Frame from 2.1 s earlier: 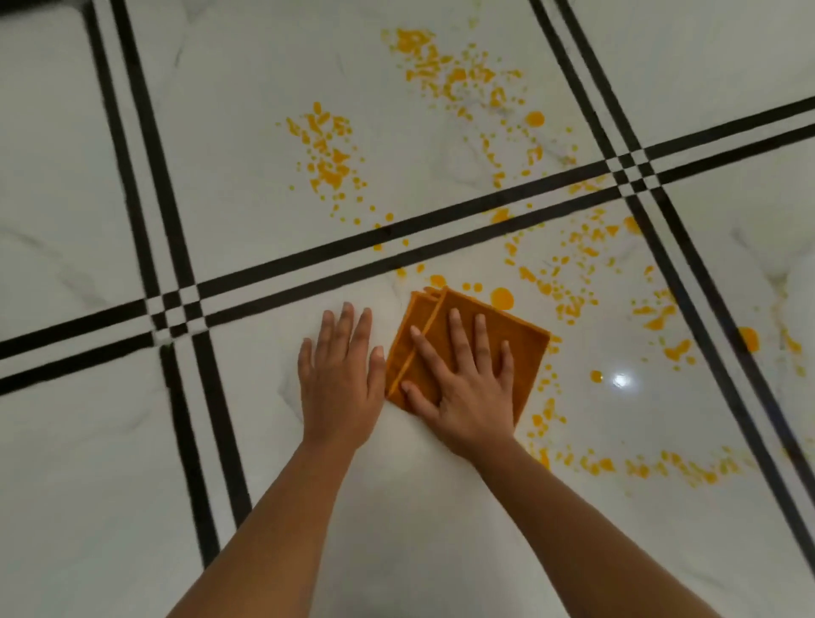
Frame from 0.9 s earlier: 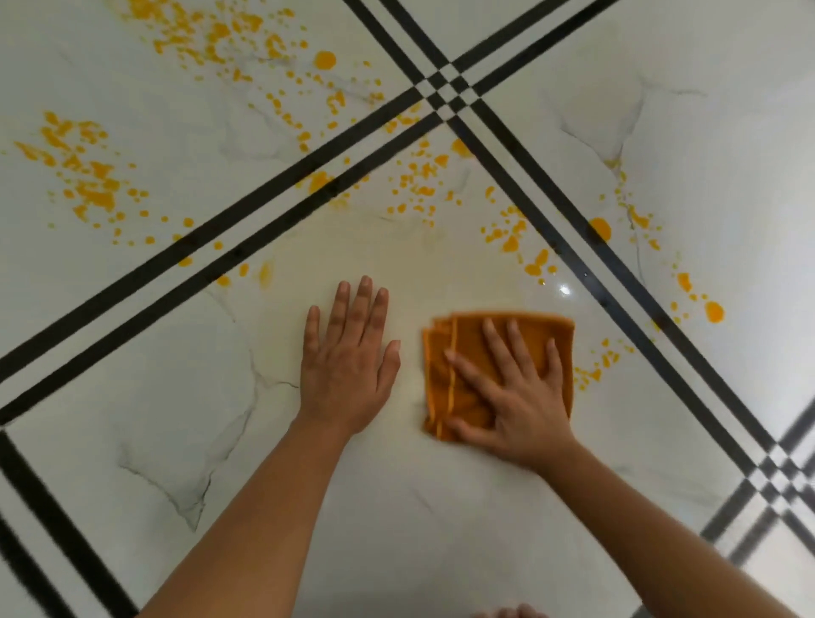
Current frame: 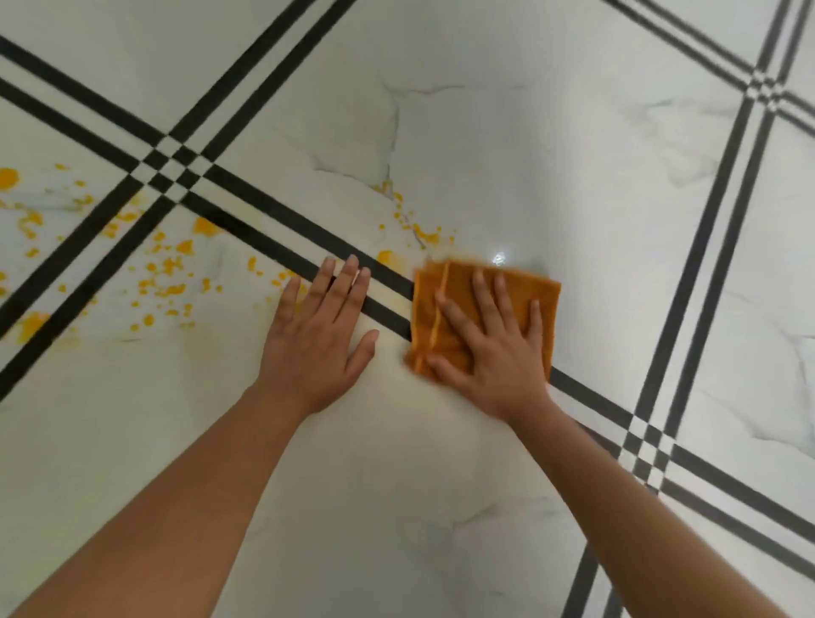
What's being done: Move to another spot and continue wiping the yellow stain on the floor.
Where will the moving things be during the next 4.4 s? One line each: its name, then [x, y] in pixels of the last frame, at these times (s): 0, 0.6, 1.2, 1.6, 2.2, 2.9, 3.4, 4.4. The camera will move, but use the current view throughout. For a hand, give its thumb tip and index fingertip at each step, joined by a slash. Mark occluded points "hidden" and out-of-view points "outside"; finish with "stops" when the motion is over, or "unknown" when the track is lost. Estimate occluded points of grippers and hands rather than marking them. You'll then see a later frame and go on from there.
orange cleaning rag: [484, 327] [468, 286] [451, 255] [451, 217] [440, 226] [312, 230] [242, 293] outside
left hand: [370, 330]/[355, 277] [428, 289]/[406, 236] [507, 284]/[504, 222] [513, 236]/[494, 183] [507, 247]/[497, 188] [373, 238]/[374, 188] [315, 290]/[302, 236] [80, 238]/[53, 183]
right hand: [436, 351]/[450, 287] [495, 276]/[513, 234] [527, 294]/[558, 263] [528, 293]/[557, 260] [527, 293]/[556, 260] [416, 268]/[437, 232] [343, 291]/[359, 250] [107, 256]/[132, 198]

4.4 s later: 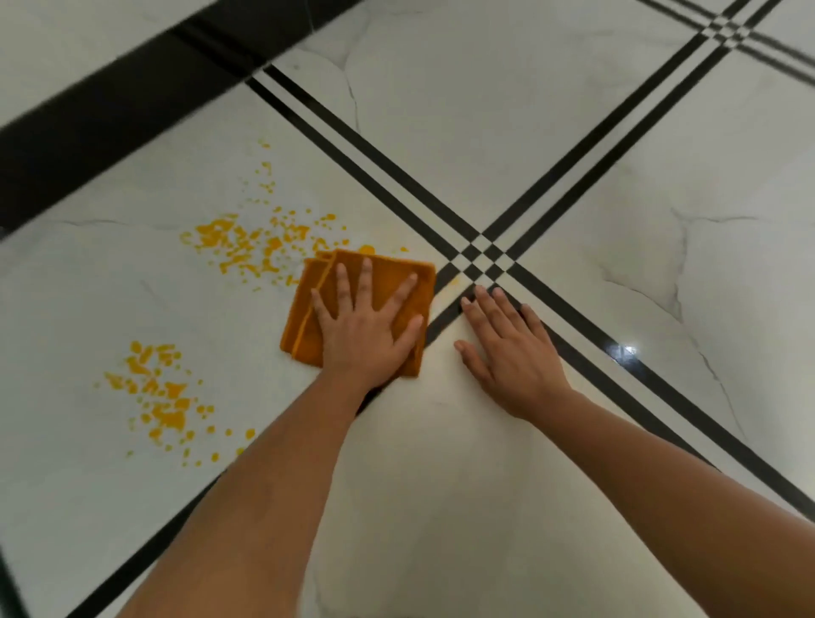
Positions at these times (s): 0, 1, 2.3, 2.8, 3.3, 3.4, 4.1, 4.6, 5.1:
orange cleaning rag: [360, 312] [435, 288] [343, 498] [245, 359] [156, 337] [134, 355] [133, 383] [161, 429] [313, 296]
left hand: [420, 312]/[408, 265] [500, 292]/[481, 243] [188, 525]/[158, 458] [89, 440]/[59, 397] [40, 420]/[25, 372] [40, 422]/[25, 374] [37, 472]/[6, 409] [75, 468]/[64, 393] [194, 373]/[170, 324]
right hand: [460, 338]/[465, 287] [525, 342]/[543, 304] [290, 573]/[273, 489] [179, 392]/[198, 320] [107, 366]/[107, 314] [89, 386]/[87, 332] [86, 407]/[103, 345] [116, 462]/[147, 388] [264, 309]/[291, 258]

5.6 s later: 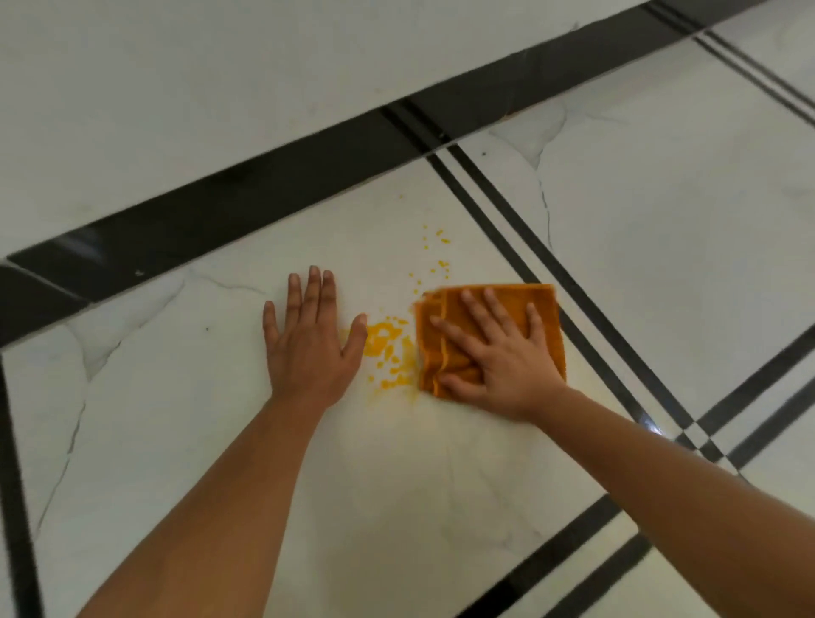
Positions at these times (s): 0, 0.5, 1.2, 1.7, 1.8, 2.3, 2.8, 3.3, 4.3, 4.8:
orange cleaning rag: [490, 342] [449, 238] [442, 232] [405, 316] [402, 320] [429, 398] [373, 339] [384, 384] [608, 456] [612, 532]
left hand: [358, 314]/[324, 266] [345, 269]/[318, 230] [347, 267]/[318, 225] [316, 337]/[292, 288] [307, 355]/[282, 305] [304, 423]/[280, 357] [257, 449]/[226, 392] [275, 496]/[247, 436] [468, 502]/[433, 422] [504, 524]/[471, 460]
right hand: [440, 374]/[436, 308] [401, 252]/[412, 204] [392, 245]/[403, 199] [353, 338]/[354, 282] [337, 334]/[348, 280] [392, 454]/[369, 387] [321, 374]/[319, 314] [329, 426]/[323, 355] [542, 459]/[554, 396] [584, 500]/[570, 475]

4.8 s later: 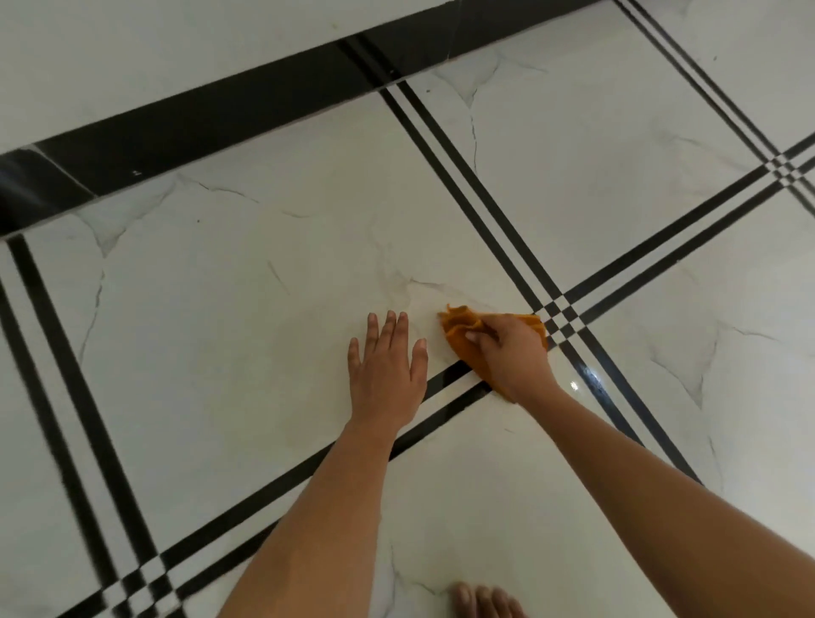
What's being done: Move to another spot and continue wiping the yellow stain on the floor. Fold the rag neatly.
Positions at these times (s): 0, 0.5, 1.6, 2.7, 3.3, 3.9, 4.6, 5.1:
orange cleaning rag: [490, 347] [673, 309] hidden hidden hidden hidden hidden hidden
left hand: [419, 338]/[402, 307] [704, 238]/[546, 254] unknown
right hand: [473, 326]/[469, 318] [720, 157]/[684, 178] unknown

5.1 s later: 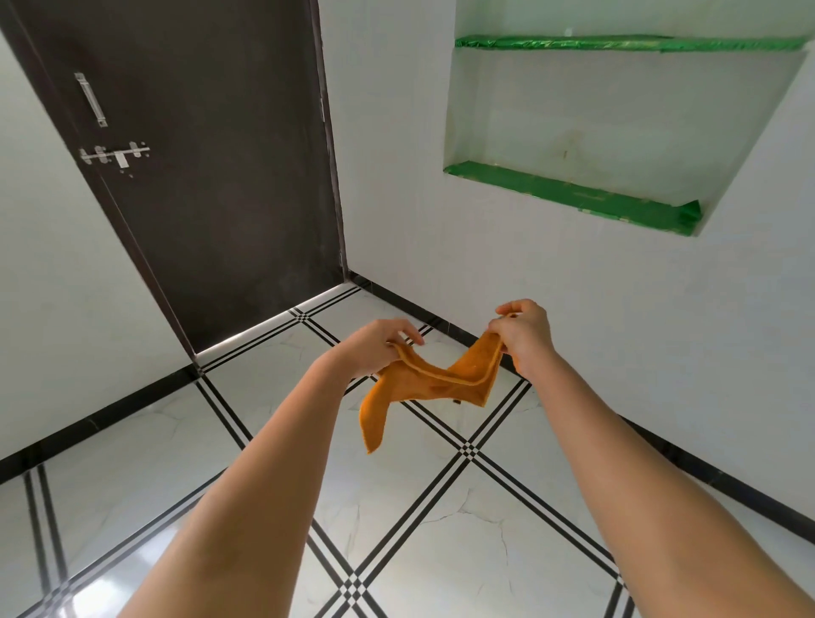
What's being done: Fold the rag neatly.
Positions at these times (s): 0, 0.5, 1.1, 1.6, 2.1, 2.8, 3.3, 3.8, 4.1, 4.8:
orange cleaning rag: [427, 382] [447, 396] [428, 366] [437, 371] [442, 351] [432, 373] [467, 367] [663, 580] outside hidden
left hand: [404, 350]/[420, 344] [445, 332]/[443, 316] [408, 288]/[403, 290] [416, 348]/[402, 335] [419, 332]/[419, 323] [403, 350]/[387, 327] [418, 336]/[409, 331] [616, 511]/[607, 499] outside unknown
right hand: [485, 325]/[494, 312] [441, 329]/[453, 312] [466, 304]/[463, 302] [473, 380]/[474, 340] [478, 317]/[480, 310] [465, 369]/[458, 340] [470, 333]/[479, 326] [681, 551]/[710, 555] outside unknown

